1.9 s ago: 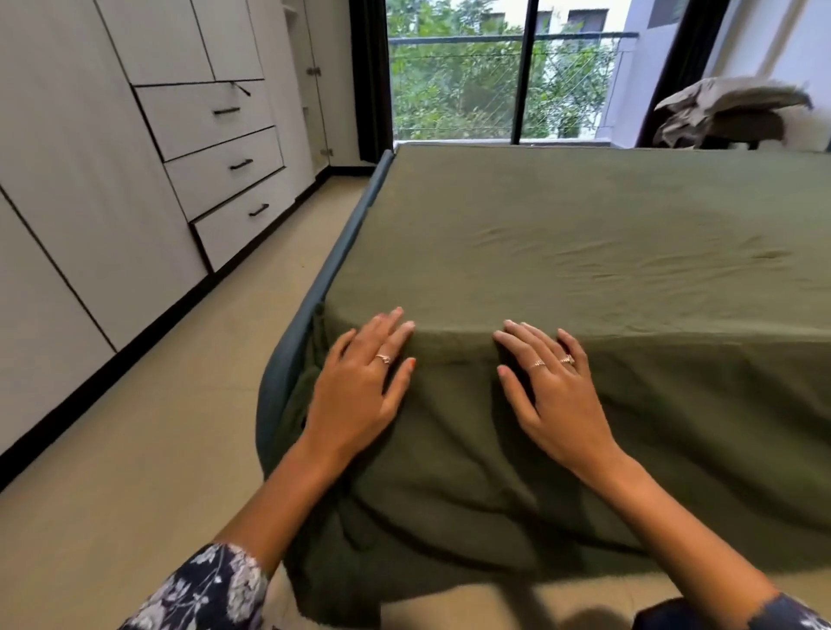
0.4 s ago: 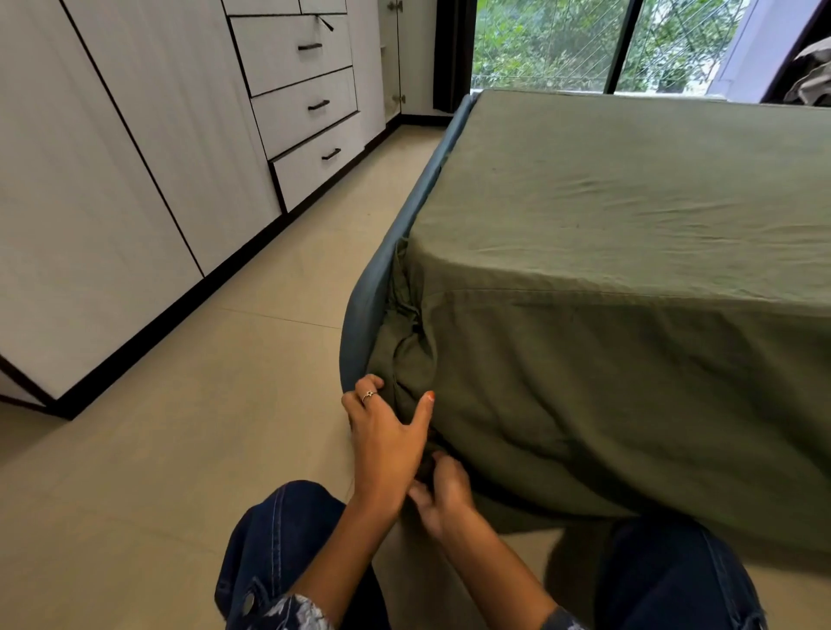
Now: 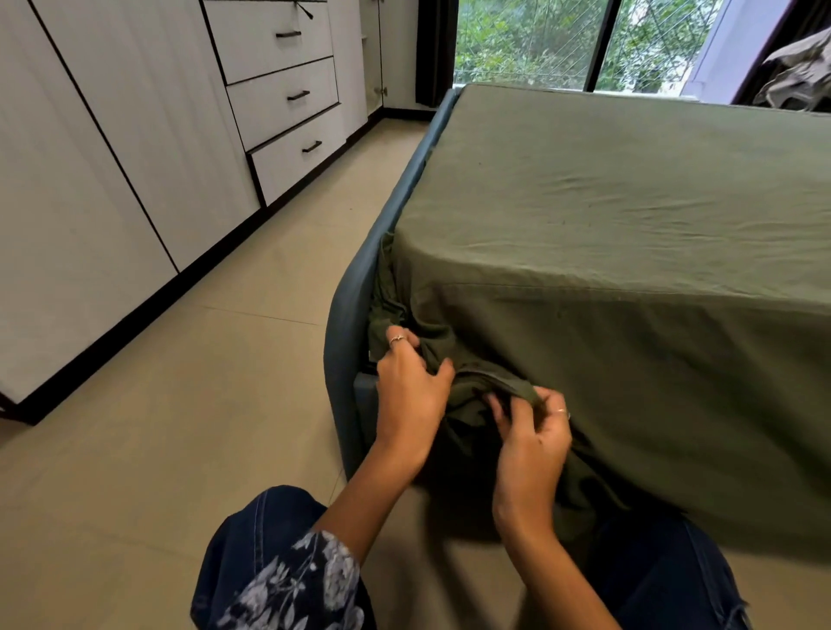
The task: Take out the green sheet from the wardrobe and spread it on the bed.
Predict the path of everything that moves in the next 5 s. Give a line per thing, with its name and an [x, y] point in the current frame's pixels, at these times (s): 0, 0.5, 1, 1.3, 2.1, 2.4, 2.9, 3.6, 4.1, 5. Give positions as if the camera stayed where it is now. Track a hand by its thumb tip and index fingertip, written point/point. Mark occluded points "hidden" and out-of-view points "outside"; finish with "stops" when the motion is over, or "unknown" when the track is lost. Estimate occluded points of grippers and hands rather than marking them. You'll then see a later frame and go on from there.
green bed sheet: [604, 273] [632, 260] [640, 253] [660, 261] [664, 263] [633, 258] [627, 252] [702, 263] [737, 253] [735, 247]
left hand: [448, 353]/[420, 340] [432, 305]/[444, 309] [401, 247]/[446, 278] [396, 283]/[387, 291] [382, 228]/[388, 266] [399, 236]/[394, 252] [421, 298]/[435, 300] [542, 377]/[526, 406] [569, 386]/[568, 354] [590, 384]/[556, 358]
right hand: [518, 394]/[514, 393] [486, 397]/[495, 372] [454, 382]/[471, 376] [451, 331]/[461, 334] [472, 320]/[451, 328] [477, 304]/[461, 307] [497, 304]/[471, 305] [588, 448]/[548, 457] [656, 356]/[674, 339] [602, 377]/[587, 363]

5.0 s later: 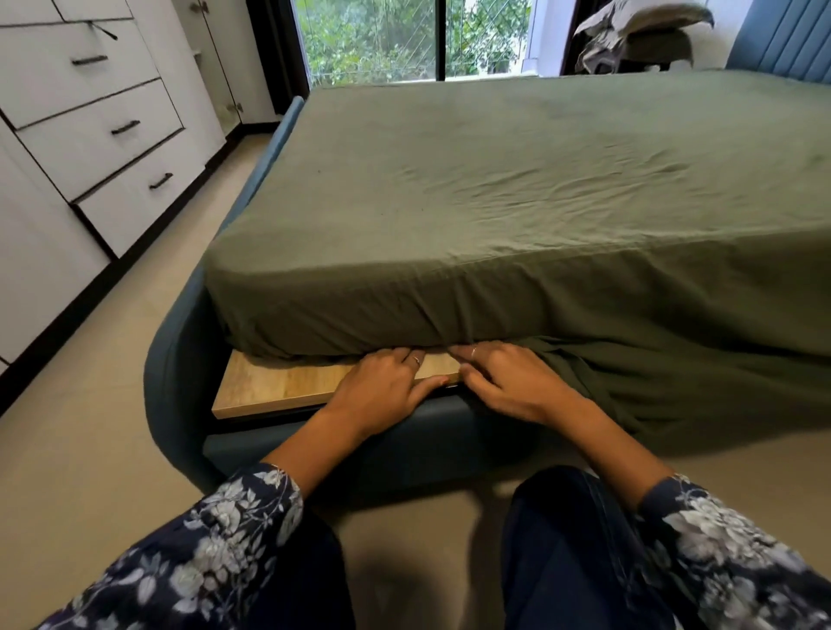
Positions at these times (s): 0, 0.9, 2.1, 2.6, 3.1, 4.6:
green bed sheet: [532, 214] [607, 213] [632, 217] [660, 221] [652, 208] [794, 180]
left hand: [447, 373]/[420, 354] [524, 397]/[536, 357] [582, 379]/[585, 356] [631, 375]/[639, 330] [650, 345]/[631, 322] [736, 324]/[806, 291]
right hand: [456, 363]/[446, 352] [600, 336]/[601, 313] [644, 354]/[640, 338] [665, 362]/[674, 356] [660, 347]/[662, 333] [724, 343]/[768, 305]

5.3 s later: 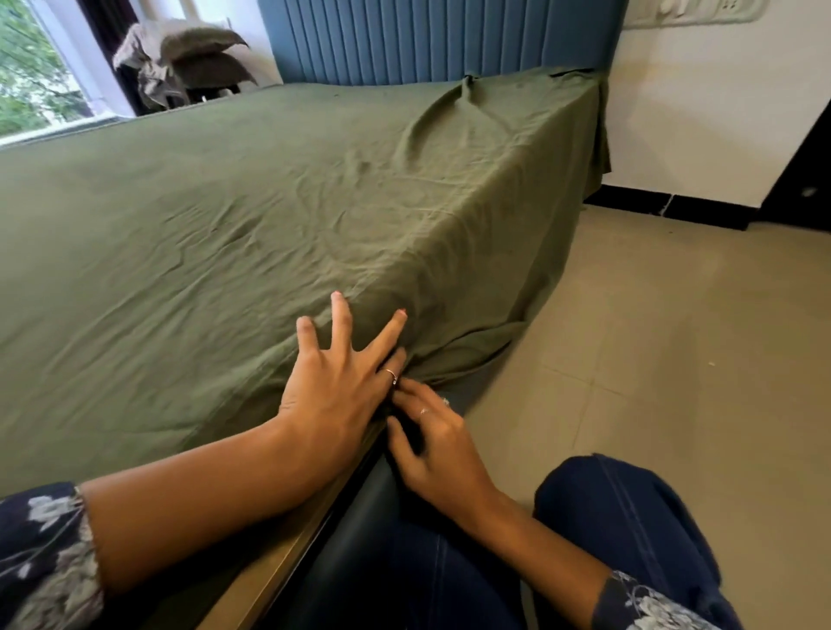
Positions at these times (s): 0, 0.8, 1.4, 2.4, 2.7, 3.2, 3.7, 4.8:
green bed sheet: [273, 234] [301, 229] [298, 263] [295, 253] [290, 253] [300, 238] [308, 238] [404, 196]
left hand: [373, 406]/[413, 334] [410, 301]/[393, 266] [421, 379]/[421, 369] [443, 340]/[442, 324] [444, 338]/[445, 326] [445, 345]/[437, 319] [461, 325]/[458, 309] [507, 272]/[509, 241]
right hand: [389, 416]/[386, 390] [433, 339]/[413, 352] [471, 325]/[480, 314] [438, 314]/[433, 320] [479, 289]/[500, 297] [473, 289]/[470, 271] [471, 269]/[465, 281] [547, 276]/[536, 238]

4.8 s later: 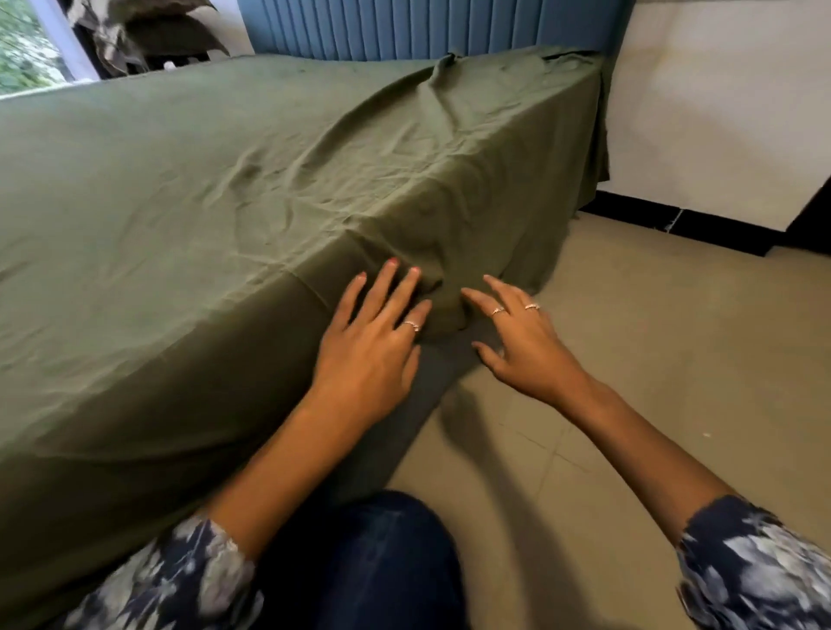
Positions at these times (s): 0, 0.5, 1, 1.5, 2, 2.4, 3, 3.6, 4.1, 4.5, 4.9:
green bed sheet: [260, 234] [294, 197] [307, 188] [313, 197] [328, 199] [350, 195] [357, 188] [363, 186] [369, 170] [347, 172] [384, 134]
left hand: [411, 352]/[419, 304] [399, 325]/[409, 297] [422, 321]/[423, 300] [438, 308]/[408, 306] [419, 253]/[406, 246] [436, 275]/[422, 271] [450, 226]/[432, 226] [468, 249]/[466, 247] [484, 206]/[474, 205] [520, 212]/[529, 207] [500, 208]/[513, 168]
right hand: [478, 350]/[469, 294] [449, 330]/[444, 291] [439, 274]/[435, 263] [437, 304]/[433, 267] [438, 276]/[434, 284] [459, 269]/[462, 249] [453, 250]/[467, 241] [499, 236]/[498, 240] [491, 205]/[491, 205] [511, 143]/[463, 186] [532, 185]/[525, 203]

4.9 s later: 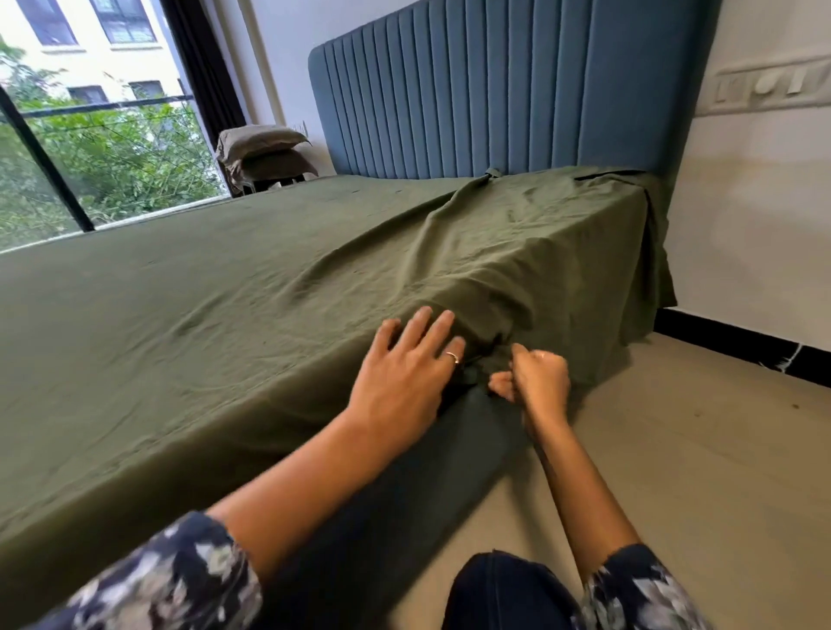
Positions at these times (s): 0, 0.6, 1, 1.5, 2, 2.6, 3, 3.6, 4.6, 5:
green bed sheet: [305, 299] [382, 278] [393, 265] [374, 236] [406, 232] [437, 245] [440, 245] [431, 245] [458, 241] [452, 238]
left hand: [434, 392]/[455, 342] [451, 379]/[479, 308] [450, 355]/[500, 288] [501, 307]/[506, 236] [526, 294]/[534, 226] [541, 318]/[541, 305] [542, 291]/[541, 278] [543, 289]/[540, 283] [585, 283]/[582, 272] [594, 265]/[597, 256]
right hand: [511, 345]/[500, 367] [502, 344]/[503, 335] [528, 299]/[485, 307] [532, 272]/[501, 317] [557, 314]/[549, 345] [550, 306]/[546, 290] [562, 274]/[543, 285] [576, 219]/[554, 266] [598, 252]/[586, 259] [604, 219]/[568, 235]

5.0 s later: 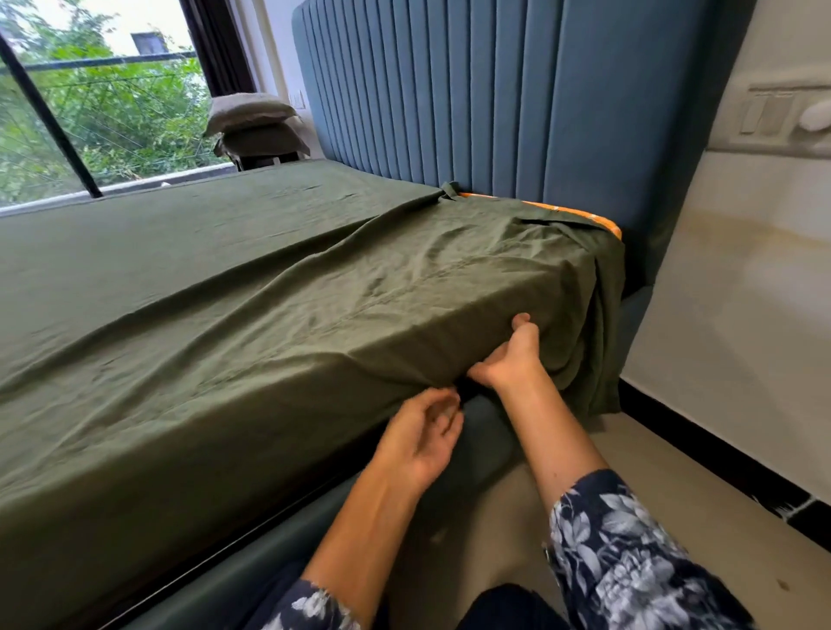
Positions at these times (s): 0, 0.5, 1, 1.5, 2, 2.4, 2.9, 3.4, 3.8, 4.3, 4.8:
green bed sheet: [279, 318] [311, 265] [361, 250] [362, 250] [382, 244] [433, 239] [385, 266] [398, 270] [410, 273] [376, 240] [376, 245]
left hand: [457, 395]/[460, 385] [511, 289]/[490, 254] [533, 293]/[512, 281] [538, 283]/[515, 268] [508, 295]/[506, 279] [567, 275]/[570, 274] [585, 305]/[580, 312] [601, 251]/[572, 246] [613, 281]/[615, 262] [519, 227]/[493, 209] [516, 236]/[505, 223]
right hand: [512, 310]/[467, 319] [555, 310]/[551, 337] [564, 214]/[582, 211] [540, 224]/[541, 212] [559, 272]/[532, 259] [604, 242]/[578, 258] [604, 273]/[599, 286] [620, 208]/[596, 189] [657, 247]/[626, 231] [522, 209]/[520, 209] [473, 198]/[490, 198]

